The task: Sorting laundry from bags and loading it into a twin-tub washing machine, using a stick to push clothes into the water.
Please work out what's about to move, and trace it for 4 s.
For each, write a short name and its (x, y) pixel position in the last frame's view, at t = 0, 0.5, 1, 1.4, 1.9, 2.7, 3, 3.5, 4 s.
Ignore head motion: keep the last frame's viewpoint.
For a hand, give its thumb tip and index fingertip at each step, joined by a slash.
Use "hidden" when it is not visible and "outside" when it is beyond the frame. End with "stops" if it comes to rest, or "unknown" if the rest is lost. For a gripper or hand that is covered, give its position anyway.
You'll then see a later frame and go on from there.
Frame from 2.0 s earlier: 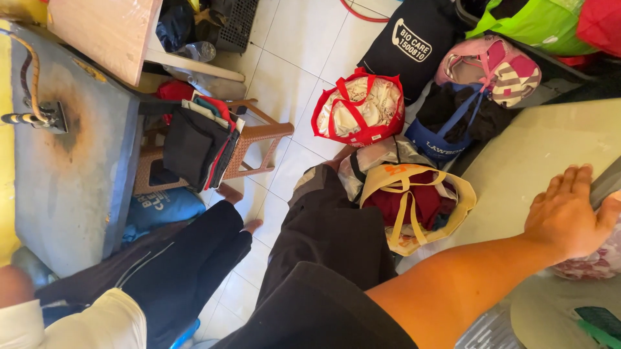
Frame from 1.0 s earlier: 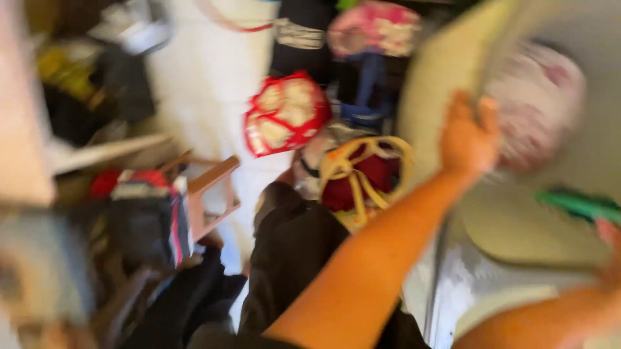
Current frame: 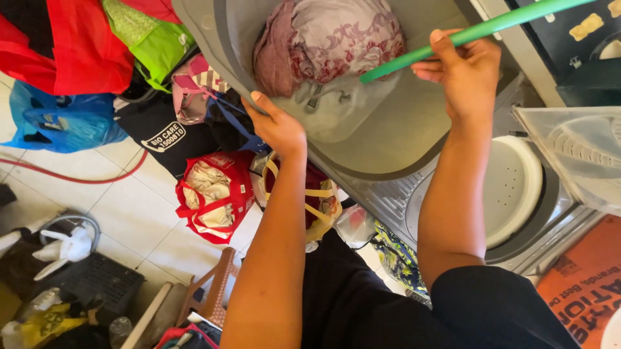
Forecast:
green water hose: (475, 32) (487, 29) (481, 33) (479, 37) (484, 39) (500, 41) (480, 47) (467, 46) (463, 23)
right hand: (434, 32)/(431, 40) (437, 31)/(433, 38) (436, 33)/(433, 41) (436, 39)/(436, 43) (438, 46)/(439, 51) (447, 57)/(446, 59) (437, 53)/(437, 56) (436, 43)/(433, 48) (442, 16)/(442, 16)

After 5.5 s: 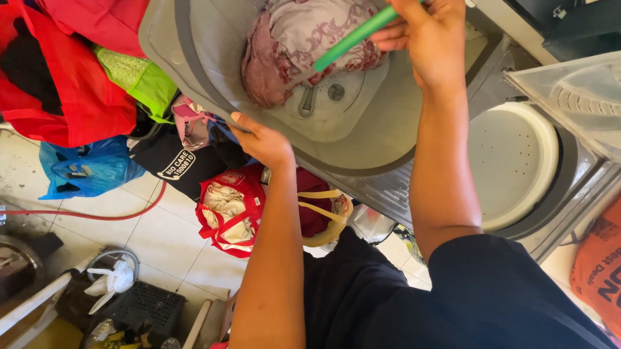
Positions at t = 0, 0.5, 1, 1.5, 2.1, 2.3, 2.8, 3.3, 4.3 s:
green water hose: (361, 34) (430, 45) (443, 78) (418, 94) (454, 70) (463, 65) (480, 71) (448, 83) (424, 87)
left hand: (234, 117)/(233, 114) (235, 116)/(235, 113) (239, 119)/(231, 114) (115, 23)/(93, 12) (120, 4)/(146, 35) (119, 8)/(152, 36) (125, 10)/(147, 29) (125, 15)/(141, 24) (134, 19)/(143, 27)
right hand: outside (410, 41)/(405, 55) (419, 85)/(422, 90) (412, 83)/(418, 88) (415, 85)/(433, 98) (420, 85)/(428, 108) (443, 74)/(441, 79) (416, 82)/(415, 92) (406, 80)/(398, 93)

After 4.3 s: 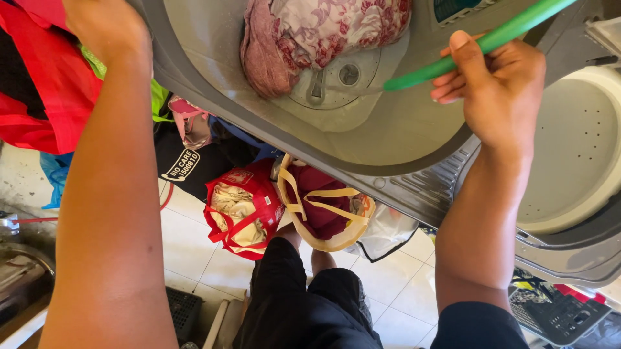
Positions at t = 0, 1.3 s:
green water hose: (485, 44) (500, 44)
right hand: (456, 34)/(442, 57) (467, 39)/(466, 64)

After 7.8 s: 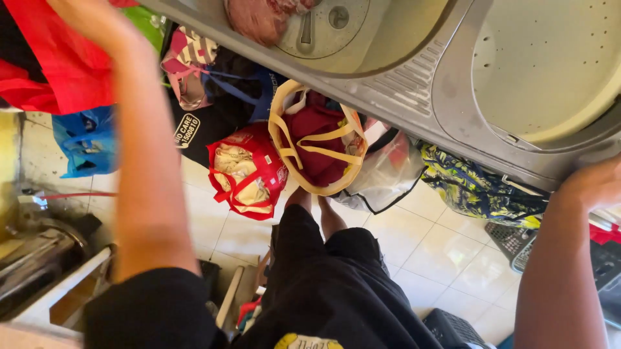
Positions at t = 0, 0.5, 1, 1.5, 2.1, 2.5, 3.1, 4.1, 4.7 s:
white paper receipt: hidden hidden hidden (235, 229) (184, 336) (140, 347) outside outside outside
right hand: (615, 165)/(608, 166) outside outside outside outside/(189, 335) outside outside outside outside

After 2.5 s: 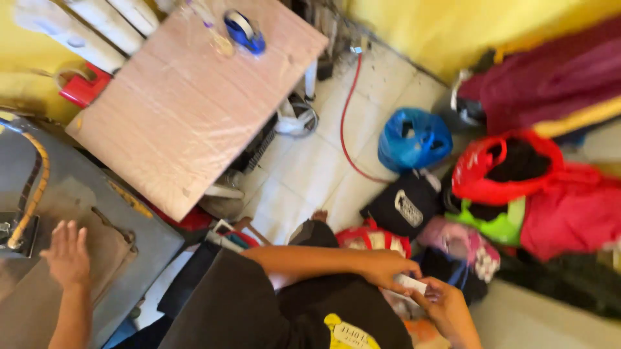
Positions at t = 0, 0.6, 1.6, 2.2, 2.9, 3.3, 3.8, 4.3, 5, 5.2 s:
white paper receipt: (410, 285) (278, 144) (251, 105) (265, 69) (328, 123) (419, 109) (513, 219) outside outside outside
left hand: (408, 295)/(418, 280) (281, 140)/(279, 138) (247, 93)/(242, 97) (265, 58)/(267, 50) (333, 117)/(345, 107) (428, 115)/(435, 97) (513, 179)/(520, 157) (501, 200)/(493, 192) (444, 198)/(446, 199) (419, 192)/(422, 195)
right hand: (409, 291)/(409, 287) (322, 103)/(323, 105) (260, 35)/(264, 40) (267, 28)/(272, 28) (345, 109)/(359, 106) (439, 115)/(457, 90) (536, 223)/(542, 220) outside (496, 337)/(481, 335) (368, 273)/(356, 274)

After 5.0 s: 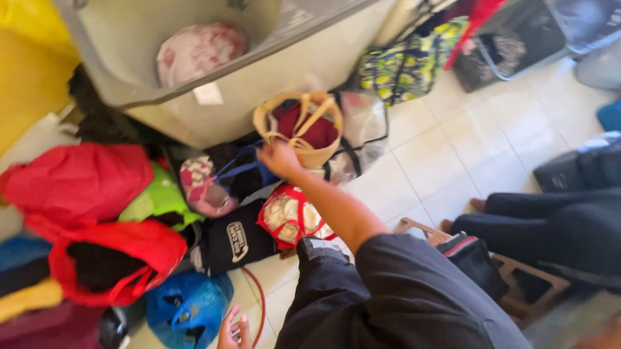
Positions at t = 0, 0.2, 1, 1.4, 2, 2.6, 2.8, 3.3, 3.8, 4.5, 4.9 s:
left hand: (242, 318)/(236, 307) (250, 310)/(244, 298) (318, 290)/(314, 278) (339, 249)/(334, 244) (351, 215)/(349, 215) (374, 179)/(367, 181) (362, 193)/(357, 196) (376, 171)/(372, 174) (381, 183)/(374, 186) (352, 197)/(350, 199) (358, 191)/(356, 194)
right hand: (259, 155)/(268, 159) (327, 236)/(336, 236) (399, 251)/(409, 260) (431, 216)/(432, 226) (477, 219)/(471, 222) (460, 208)/(458, 210) (464, 197)/(460, 198) (460, 206)/(458, 207) (462, 205)/(460, 206) (455, 191)/(451, 193) (450, 201)/(446, 203)

